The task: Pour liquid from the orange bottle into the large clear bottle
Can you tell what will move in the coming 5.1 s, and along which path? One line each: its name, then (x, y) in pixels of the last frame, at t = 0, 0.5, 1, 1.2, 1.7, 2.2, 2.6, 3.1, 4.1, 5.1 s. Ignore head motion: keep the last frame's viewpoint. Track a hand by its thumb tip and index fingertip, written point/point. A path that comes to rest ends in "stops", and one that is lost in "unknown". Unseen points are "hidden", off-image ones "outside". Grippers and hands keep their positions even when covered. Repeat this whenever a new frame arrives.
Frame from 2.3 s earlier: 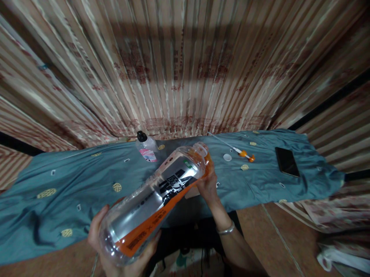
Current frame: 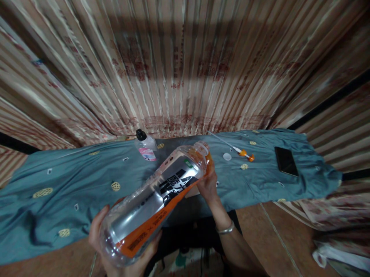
left hand: (155, 221)/(109, 203) (154, 221)/(100, 206) (155, 222)/(102, 206) (154, 223)/(100, 209) (154, 222)/(102, 207) (158, 221)/(101, 208) (156, 221)/(104, 205) (158, 221)/(104, 205) (155, 219)/(110, 203) (157, 221)/(109, 206)

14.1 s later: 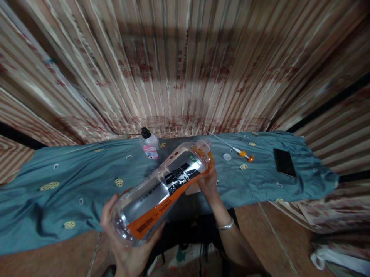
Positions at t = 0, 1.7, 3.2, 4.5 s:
left hand: (164, 214)/(115, 195) (154, 214)/(121, 192) (151, 215)/(116, 196) (153, 212)/(117, 196)

